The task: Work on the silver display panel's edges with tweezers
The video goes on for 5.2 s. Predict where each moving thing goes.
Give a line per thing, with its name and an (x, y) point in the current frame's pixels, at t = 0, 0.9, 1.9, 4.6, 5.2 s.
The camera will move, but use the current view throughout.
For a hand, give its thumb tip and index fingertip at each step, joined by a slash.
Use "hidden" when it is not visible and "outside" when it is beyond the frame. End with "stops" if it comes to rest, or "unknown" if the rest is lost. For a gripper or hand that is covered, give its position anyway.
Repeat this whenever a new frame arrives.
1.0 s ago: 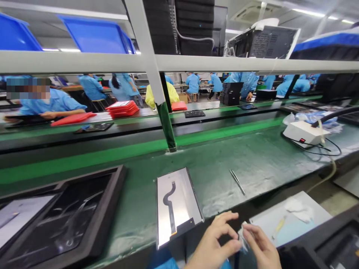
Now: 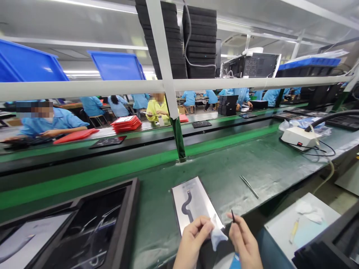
small white wipe: (217, 235) (218, 225) (199, 212) (217, 241) (223, 214)
thin black tweezers: (234, 220) (223, 210) (221, 218) (225, 240) (228, 217)
left hand: (211, 222)/(212, 233) (214, 228)/(215, 209) (200, 210)/(200, 219) (207, 249)/(206, 249) (204, 242)/(209, 220)
right hand: (233, 223)/(226, 215) (214, 212)/(223, 221) (222, 219)/(217, 221) (223, 234)/(218, 237) (228, 213)/(224, 216)

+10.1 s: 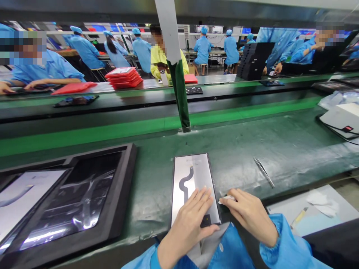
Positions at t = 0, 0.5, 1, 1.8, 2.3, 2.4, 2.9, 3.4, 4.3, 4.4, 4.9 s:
small white wipe: (227, 198) (223, 200) (222, 198) (221, 199) (221, 198) (221, 199) (220, 199) (219, 198) (221, 198) (224, 193) (220, 192)
right hand: (229, 200)/(222, 202) (228, 201)/(220, 201) (228, 201)/(220, 200) (226, 203)/(220, 201) (226, 202)/(221, 201) (226, 202)/(221, 202) (226, 201)/(221, 201) (225, 200)/(220, 201) (229, 197)/(222, 198) (230, 194)/(224, 195) (225, 191)/(220, 193)

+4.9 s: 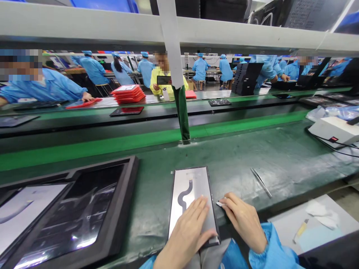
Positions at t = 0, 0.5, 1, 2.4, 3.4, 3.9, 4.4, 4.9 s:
small white wipe: (220, 203) (215, 201) (217, 205) (214, 209) stops
left hand: (214, 233)/(213, 207) (213, 224)/(211, 200) (209, 238)/(211, 205) (208, 237)/(209, 211) (208, 235)/(209, 211) (208, 236)/(210, 210) (208, 236)/(209, 210) (209, 240)/(209, 210)
right hand: (225, 202)/(220, 204) (221, 198)/(217, 203) (221, 202)/(218, 208) (219, 207)/(215, 214) stops

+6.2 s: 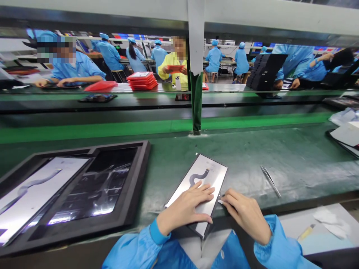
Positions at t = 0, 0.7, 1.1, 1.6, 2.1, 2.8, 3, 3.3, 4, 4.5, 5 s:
small white wipe: (221, 201) (220, 201) (220, 200) (221, 201) (224, 196) (223, 197) (222, 196) (221, 195) (222, 196) (220, 193) (223, 195)
left hand: (213, 227)/(216, 200) (213, 227)/(215, 200) (214, 228)/(216, 200) (214, 227)/(216, 200) (215, 228)/(216, 200) (216, 217)/(218, 196) stops
right hand: (225, 199)/(223, 204) (224, 199)/(223, 205) (224, 197)/(223, 205) (224, 198)/(222, 205) (228, 194)/(226, 200) (230, 197)/(226, 202) (229, 197)/(225, 200) (230, 196)/(224, 199) (231, 195)/(225, 201) (230, 194)/(222, 196) (229, 194)/(226, 200)

